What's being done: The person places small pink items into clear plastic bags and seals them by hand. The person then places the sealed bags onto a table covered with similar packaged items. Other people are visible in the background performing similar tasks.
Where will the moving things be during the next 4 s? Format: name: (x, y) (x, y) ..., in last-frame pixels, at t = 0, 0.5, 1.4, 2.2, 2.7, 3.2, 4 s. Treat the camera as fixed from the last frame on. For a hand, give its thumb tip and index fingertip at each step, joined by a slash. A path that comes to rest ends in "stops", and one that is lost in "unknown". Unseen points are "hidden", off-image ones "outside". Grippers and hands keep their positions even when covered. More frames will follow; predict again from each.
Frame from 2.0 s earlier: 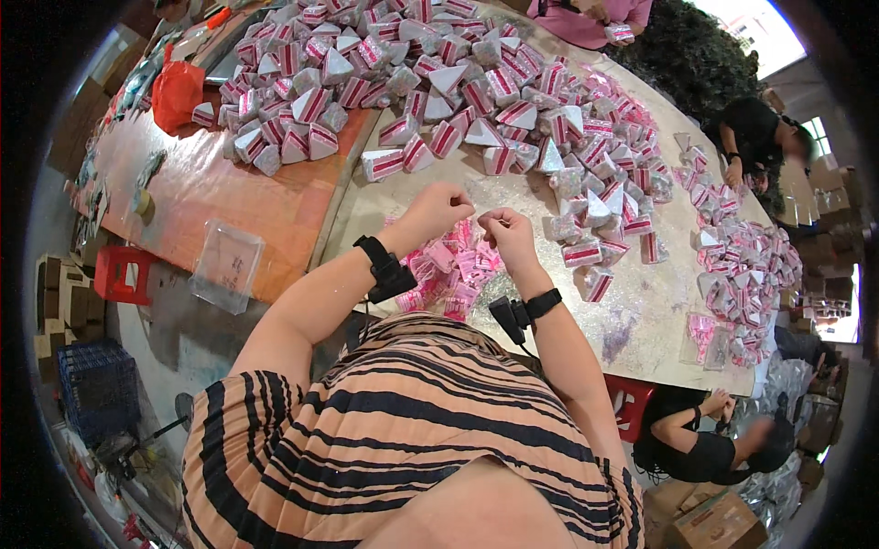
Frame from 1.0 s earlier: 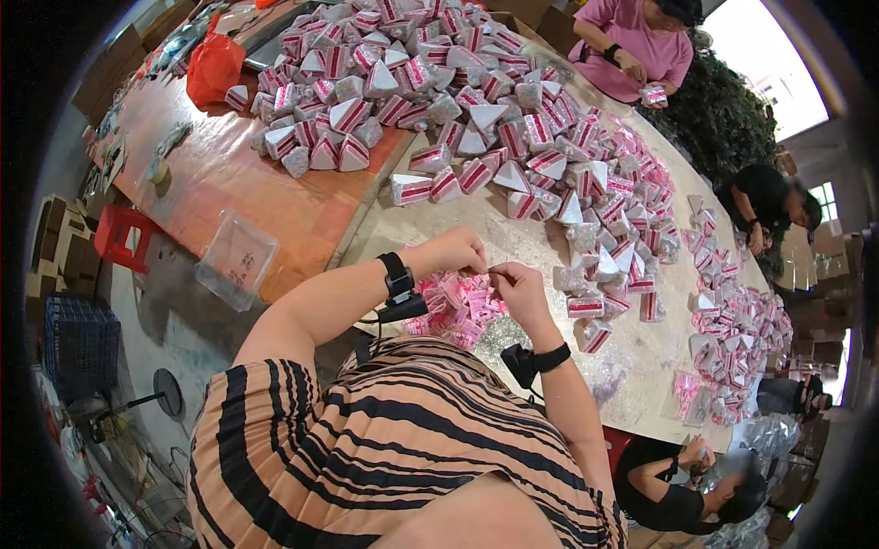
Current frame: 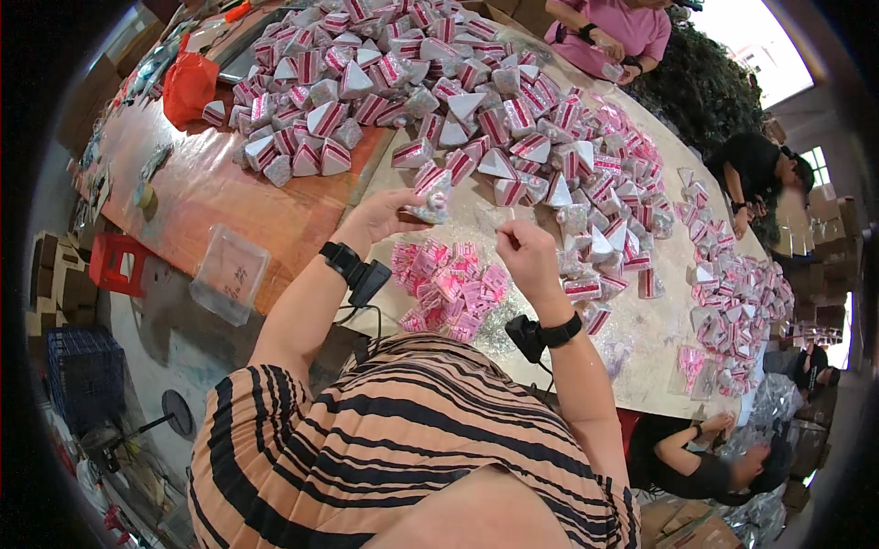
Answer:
pink-striped glitter cake-slice ornament: (433, 196) (459, 202) (468, 202) (476, 265) hidden hidden hidden
small pink tag with string: (497, 236) (496, 242) (494, 254) hidden hidden hidden hidden
small pink tag with string: hidden hidden hidden hidden hidden (446, 283) (499, 293)
left hand: (420, 198)/(429, 196) (443, 202)/(457, 197) (456, 213)/(465, 202) (455, 252)/(457, 247) (441, 268)/(439, 253) (442, 297)/(442, 277) (498, 285)/(496, 282)
right hand: (501, 236)/(504, 234) (488, 224)/(492, 221) (486, 233)/(488, 236) (488, 268)/(488, 277) (711, 299)/(710, 298) (515, 318)/(519, 315) (518, 294)/(518, 293)

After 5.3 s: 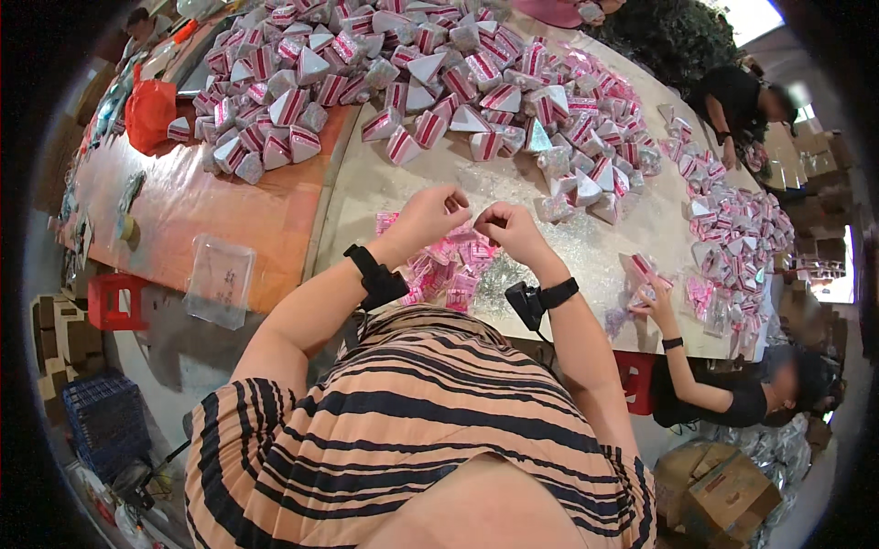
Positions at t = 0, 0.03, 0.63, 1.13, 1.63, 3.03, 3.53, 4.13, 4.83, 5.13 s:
pink-striped glitter cake-slice ornament: (402, 147) (402, 147) (402, 147) (402, 147) (402, 147) (416, 159) (455, 140) (463, 146) (467, 152) (471, 151)
small pink tag with string: (452, 205) (452, 203) (465, 218) (471, 227) (473, 233) (478, 224) (484, 179) (491, 190) (493, 201) (486, 194)
left hand: (464, 215)/(461, 213) (465, 212)/(461, 211) (465, 202)/(463, 203) (461, 217)/(465, 207) (457, 220)/(455, 213) (413, 139)/(419, 148) (451, 158)/(435, 128) (461, 167)/(437, 129) (472, 175)/(442, 130) (467, 171)/(441, 129)
right hand: (481, 228)/(477, 228) (482, 227)/(478, 226) (480, 209)/(481, 209) (475, 211)/(475, 215) (472, 224)/(471, 227) (486, 214)/(489, 213) (488, 155)/(491, 152) (495, 163)/(497, 160) (496, 170)/(502, 171) (501, 176)/(499, 175)

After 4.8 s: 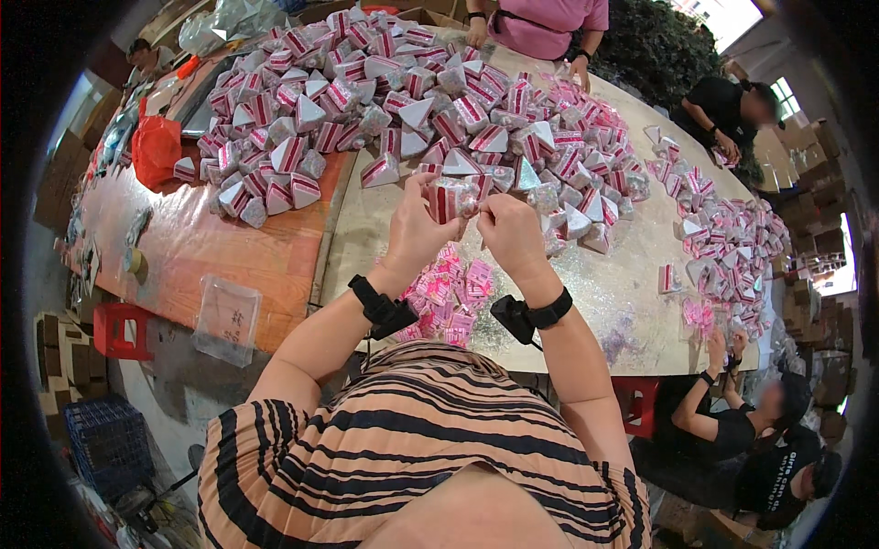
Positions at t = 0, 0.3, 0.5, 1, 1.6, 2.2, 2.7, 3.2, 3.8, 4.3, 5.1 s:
pink-striped glitter cake-slice ornament: (453, 199) (457, 198) (448, 199) (461, 234) (616, 234) hidden hidden hidden hidden hidden hidden
small pink tag with string: (482, 243) (475, 238) (483, 239) (476, 264) hidden hidden hidden hidden hidden hidden hidden
small pink tag with string: hidden hidden hidden hidden hidden hidden (453, 261) (451, 261) (449, 262) (472, 255) (462, 218)
left hand: (461, 219)/(431, 178) (456, 216)/(431, 176) (453, 219)/(436, 180) (462, 249)/(455, 218) (469, 262)/(460, 237) (456, 265)/(449, 252) (446, 266)/(451, 257) (448, 263)/(446, 260) (456, 270)/(449, 268) (469, 249)/(466, 253) (456, 204)/(457, 208)
right hand: (483, 214)/(489, 214) (488, 219)/(486, 218) (480, 216)/(481, 217) (482, 245)/(492, 248) (646, 233)/(646, 228) (519, 306)/(520, 297) (519, 303)/(520, 302) (532, 299)/(532, 302) (522, 298)/(517, 302) (494, 244)/(490, 247) (479, 220)/(475, 220)

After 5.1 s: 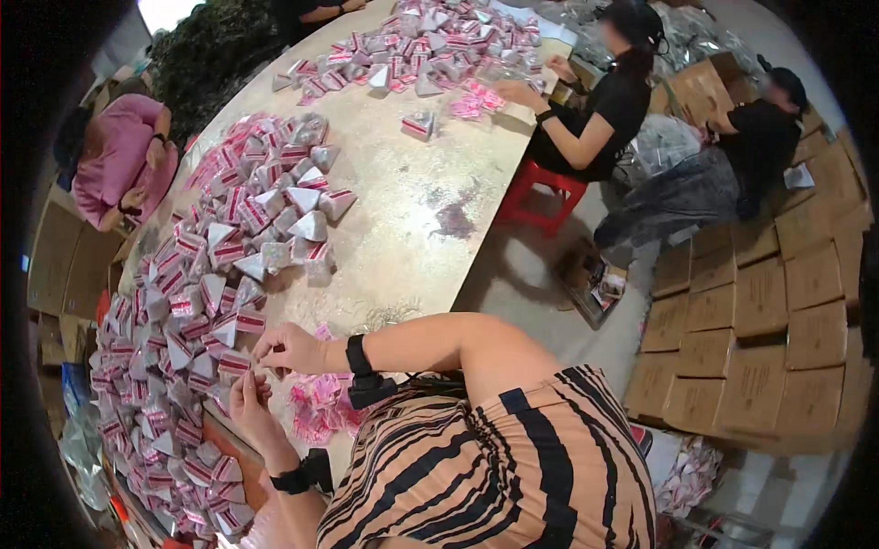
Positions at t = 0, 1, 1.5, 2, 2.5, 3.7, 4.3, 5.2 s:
small pink tag with string: (260, 373) (279, 410) (315, 400) (316, 394) (359, 339) (654, 300) (643, 278) (616, 230)
left hand: (247, 374)/(252, 371) (283, 411)/(277, 406) (307, 400)/(309, 404) (305, 391)/(309, 393) (298, 349)/(293, 341) (443, 293)/(433, 260) (428, 289)/(432, 258) (436, 290)/(436, 260)
right hand: (261, 362)/(262, 363) (287, 404)/(290, 405) (319, 398)/(314, 395) (321, 388)/(314, 384) (367, 345)/(375, 340) (664, 290)/(662, 291) (649, 261)/(647, 262) (626, 219)/(624, 220)

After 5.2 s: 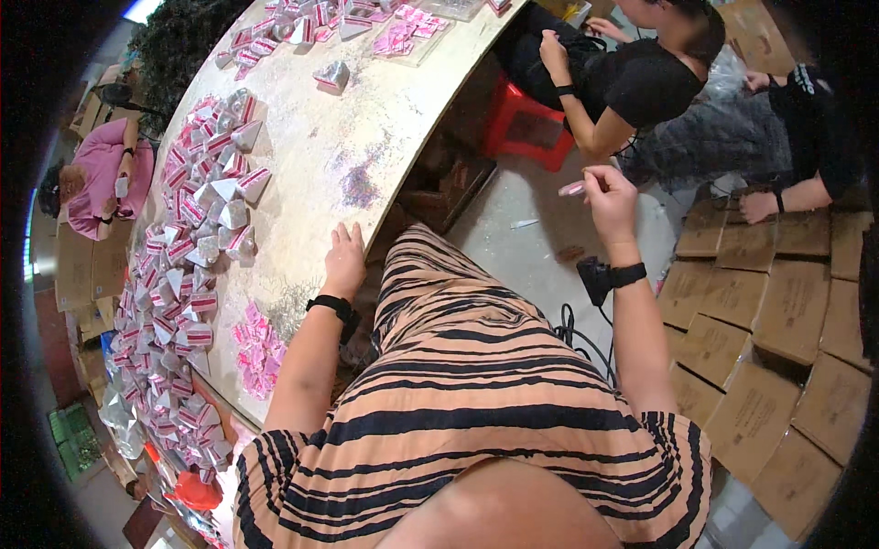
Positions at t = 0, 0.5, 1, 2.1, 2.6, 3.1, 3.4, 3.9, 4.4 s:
pink-striped glitter cake-slice ornament: (239, 244) (239, 244) (239, 244) (239, 244) (239, 244) (259, 227) (245, 214) (242, 201) (243, 188)
small pink tag with string: (571, 188) (545, 192) (525, 217) (378, 252) (301, 234) (278, 215) (256, 202) (271, 185) (271, 169)
left hand: (355, 256)/(354, 223) (353, 252)/(354, 222) (358, 252)/(357, 225) (360, 249)/(371, 257) (271, 231)/(262, 229) (258, 232)/(252, 234) (239, 223)/(239, 222) (246, 214)/(240, 219) (248, 192)/(238, 205)
right hand: (588, 173)/(586, 174) (562, 183)/(560, 183) (535, 202)/(534, 200) (370, 245)/(365, 244) (300, 225)/(296, 222) (268, 200)/(269, 198) (240, 195)/(240, 194) (253, 184)/(253, 185) (255, 174)/(260, 174)

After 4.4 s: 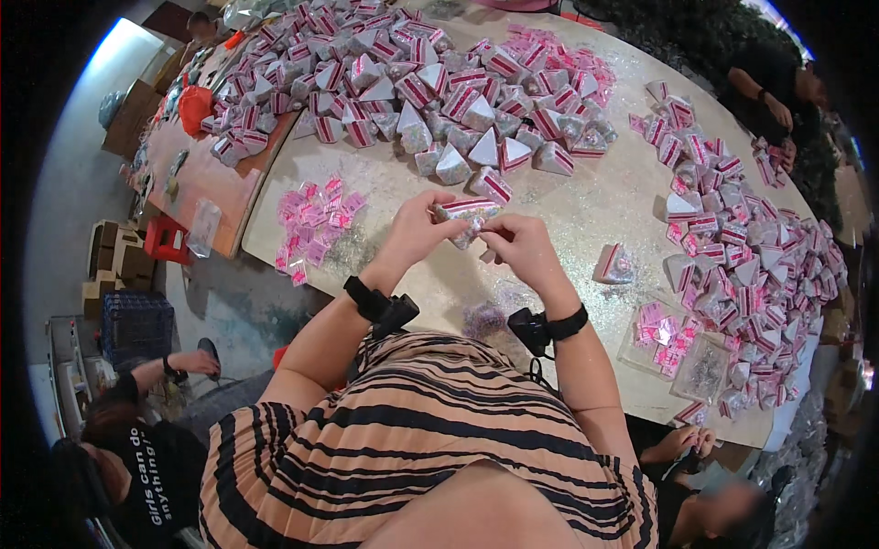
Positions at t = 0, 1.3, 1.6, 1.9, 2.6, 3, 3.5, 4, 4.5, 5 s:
left hand: (464, 225)/(454, 201) (315, 266)/(304, 260) (340, 266)/(330, 254) (342, 274)/(335, 262) (398, 240)/(394, 234) (397, 231)/(398, 230) (399, 233)/(398, 230) (377, 281)/(374, 280) (386, 245)/(385, 238) (386, 235)/(390, 232)
right hand: (484, 236)/(484, 239) (664, 203)/(662, 186) (425, 259)/(408, 248) (406, 224)/(399, 218) (439, 232)/(443, 230) (474, 256)/(477, 253) (444, 243)/(447, 241) (414, 233)/(414, 231) (424, 236)/(425, 233) (428, 239)/(431, 237)

